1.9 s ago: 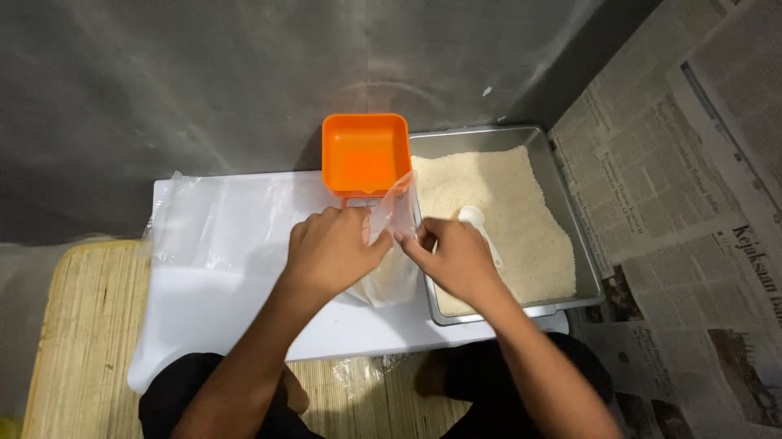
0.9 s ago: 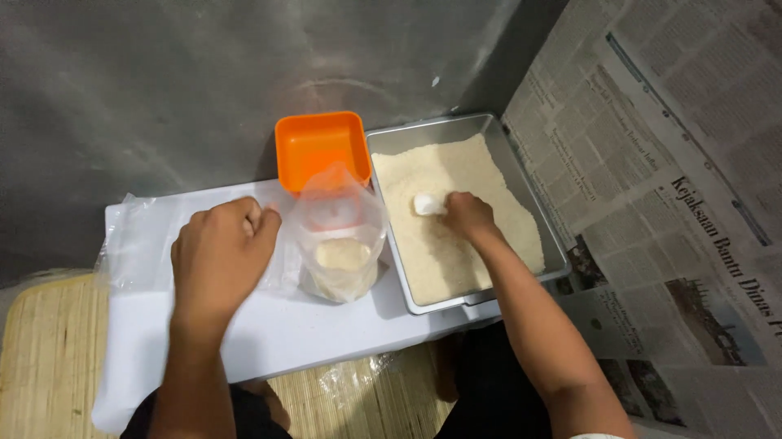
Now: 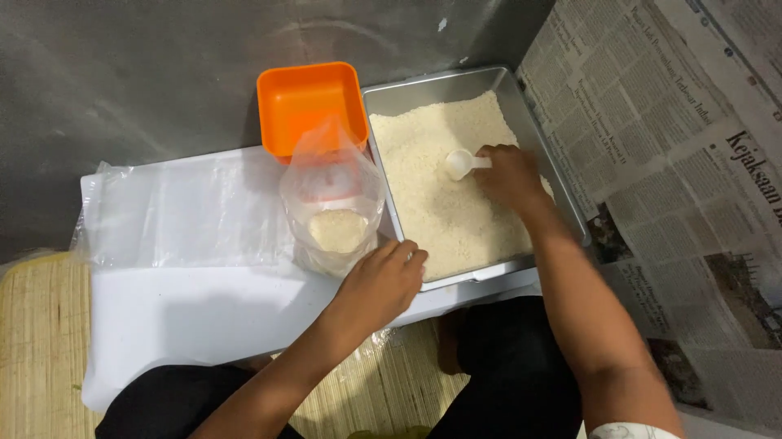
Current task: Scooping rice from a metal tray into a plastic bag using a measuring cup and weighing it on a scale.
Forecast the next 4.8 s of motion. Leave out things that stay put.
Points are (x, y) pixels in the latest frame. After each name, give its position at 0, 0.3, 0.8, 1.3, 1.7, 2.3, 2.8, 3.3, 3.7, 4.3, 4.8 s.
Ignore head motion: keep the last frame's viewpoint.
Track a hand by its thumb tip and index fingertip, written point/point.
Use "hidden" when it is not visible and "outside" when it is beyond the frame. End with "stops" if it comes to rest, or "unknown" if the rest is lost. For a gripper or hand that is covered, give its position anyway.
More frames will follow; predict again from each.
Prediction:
clear plastic bag of rice: (334, 211) (334, 211) (335, 220) (336, 220) (351, 210) (351, 210) (351, 210) (351, 210) (338, 217) (337, 221) (336, 210)
white measuring scoop: (466, 163) (463, 140) (368, 142) (349, 154) (446, 96) (455, 141) (461, 165) (458, 125) (386, 135) (353, 153) (486, 147)
left hand: (417, 273)/(420, 258) (380, 222)/(368, 234) (280, 185)/(258, 191) (256, 176)/(249, 197) (335, 212)/(330, 213) (429, 253)/(417, 214) (428, 257)/(419, 220) (354, 201)/(350, 214) (291, 186)/(263, 223) (264, 193)/(249, 219) (461, 247)/(461, 210)
right hand: (477, 172)/(480, 161) (475, 154)/(483, 139) (393, 155)/(389, 125) (379, 158)/(372, 152) (465, 114)/(462, 95) (481, 172)/(471, 165) (476, 174)/(473, 165) (477, 132)/(484, 125) (414, 145)/(421, 128) (387, 141)/(384, 146) (502, 151)/(496, 140)

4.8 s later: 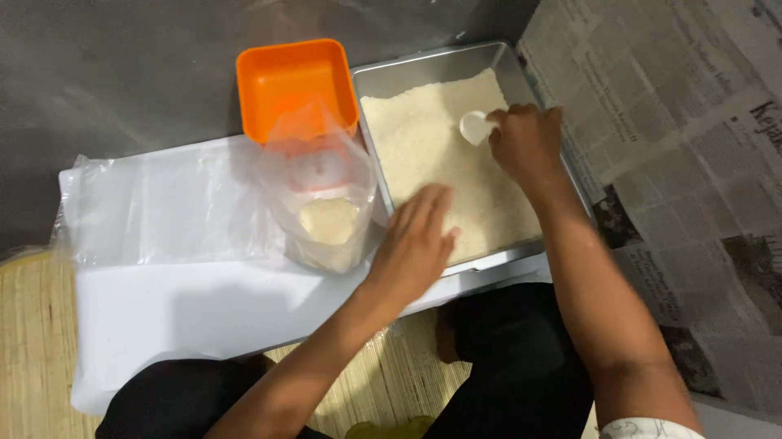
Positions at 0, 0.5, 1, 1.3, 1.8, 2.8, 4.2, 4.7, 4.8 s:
clear plastic bag of rice: (323, 199) (323, 199) (323, 199) (323, 199) (323, 199) (318, 210) (324, 175) stops
white measuring scoop: (480, 126) (448, 162) (464, 150) (438, 160) (451, 134) (326, 134) (448, 157) (453, 91) (434, 92)
left hand: (453, 232)/(451, 192) (445, 223)/(420, 179) (443, 226)/(419, 181) (442, 225)/(418, 184) (452, 235)/(440, 207) (236, 178)/(221, 215) (444, 228)/(423, 184) (435, 244)/(429, 234) (351, 210)/(347, 216)
right hand: (497, 129)/(490, 117) (468, 161)/(460, 152) (479, 148)/(475, 143) (456, 160)/(453, 151) (471, 136)/(469, 131) (364, 123)/(357, 124) (466, 160)/(463, 150) (478, 107)/(481, 92) (460, 107)/(465, 91)

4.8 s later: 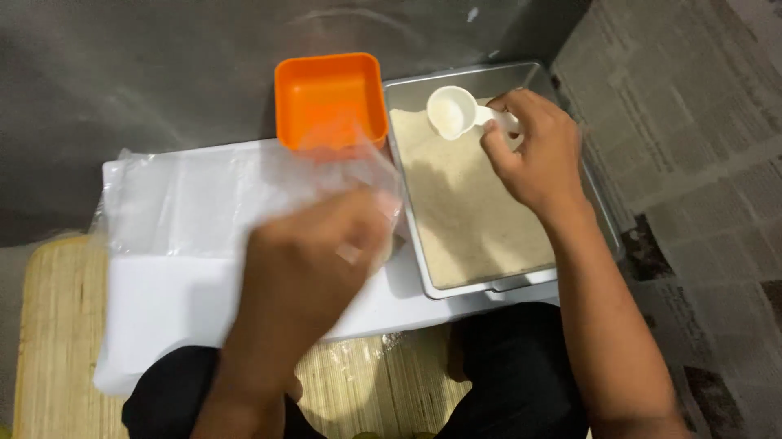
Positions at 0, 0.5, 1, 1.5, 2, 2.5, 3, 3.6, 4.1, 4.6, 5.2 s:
clear plastic bag of rice: (346, 177) (337, 220) (332, 221) (350, 221) (354, 228) (348, 260) (353, 270) (352, 247) (372, 244) (376, 249) (284, 126)
white measuring scoop: (463, 113) (341, 147) (419, 117) (465, 169) stops
left hand: (377, 227)/(374, 232) (270, 180)/(251, 175) (259, 181)/(247, 168) (315, 318)/(303, 311) (345, 297)/(323, 278) (319, 285)/(318, 262) (313, 277)/(320, 243) (325, 281)/(329, 264) (338, 297)/(323, 261) (345, 289)/(338, 228) (271, 238)/(220, 154)
right hand: (489, 130)/(495, 114) (391, 154)/(390, 136) (446, 136)/(447, 126) (414, 288)/(405, 271) (397, 257)/(401, 239) (383, 279)/(385, 259) (360, 277)/(388, 239) (388, 256)/(386, 233) (399, 268)/(394, 258) (367, 314)/(405, 265) (336, 227)/(336, 146)

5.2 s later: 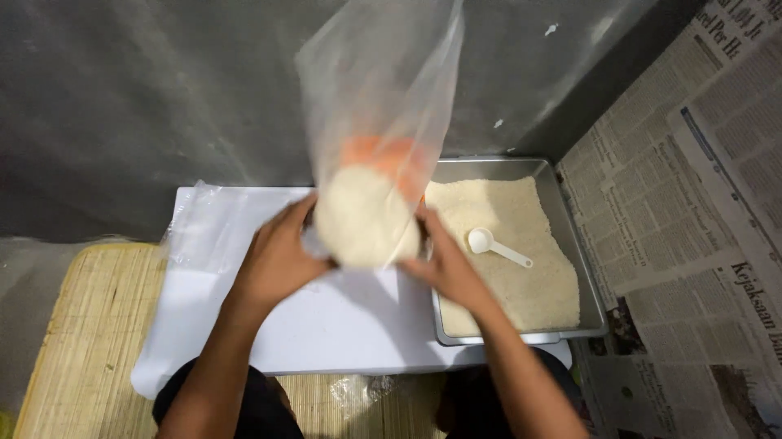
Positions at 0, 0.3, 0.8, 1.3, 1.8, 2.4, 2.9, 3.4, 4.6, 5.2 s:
clear plastic bag of rice: (371, 189) (395, 133) (389, 138) (390, 149) (390, 149) (390, 149) (389, 150) (383, 163) (388, 282) (388, 272)
left hand: (345, 268)/(321, 200) (373, 198)/(343, 135) (370, 190)/(344, 138) (376, 198)/(348, 136) (275, 162)/(288, 136) (333, 174)/(329, 156) (376, 189)/(347, 148) (364, 206)/(339, 165) (358, 269)/(349, 264) (374, 227)/(369, 232)
right hand: (393, 268)/(405, 210) (409, 195)/(418, 144) (406, 187)/(412, 140) (405, 201)/(430, 149) (515, 176)/(488, 157) (448, 184)/(445, 172) (415, 188)/(428, 161) (409, 206)/(430, 167) (447, 257)/(434, 237) (447, 233)/(445, 240)

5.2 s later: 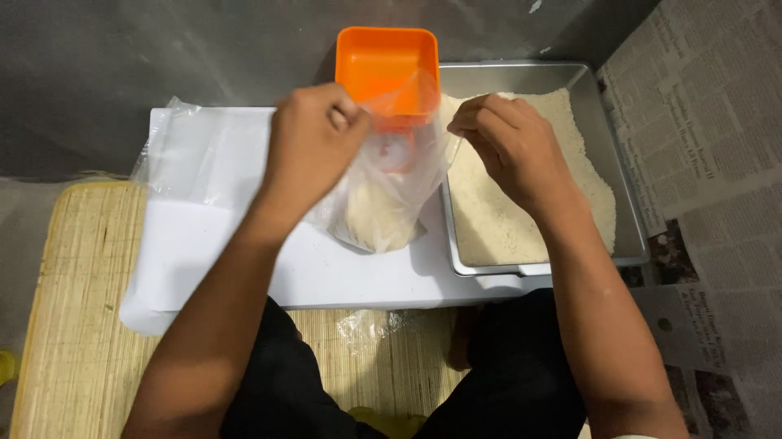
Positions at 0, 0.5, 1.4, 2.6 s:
white measuring scoop: (534, 157) (534, 157) (538, 143) (512, 52)
left hand: (362, 123)/(356, 131) (310, 116)/(305, 129) (319, 116)/(317, 133) (338, 117)/(333, 133)
right hand: (460, 125)/(458, 133) (516, 134)/(516, 114) (540, 150)/(538, 147) (462, 96)/(459, 75)

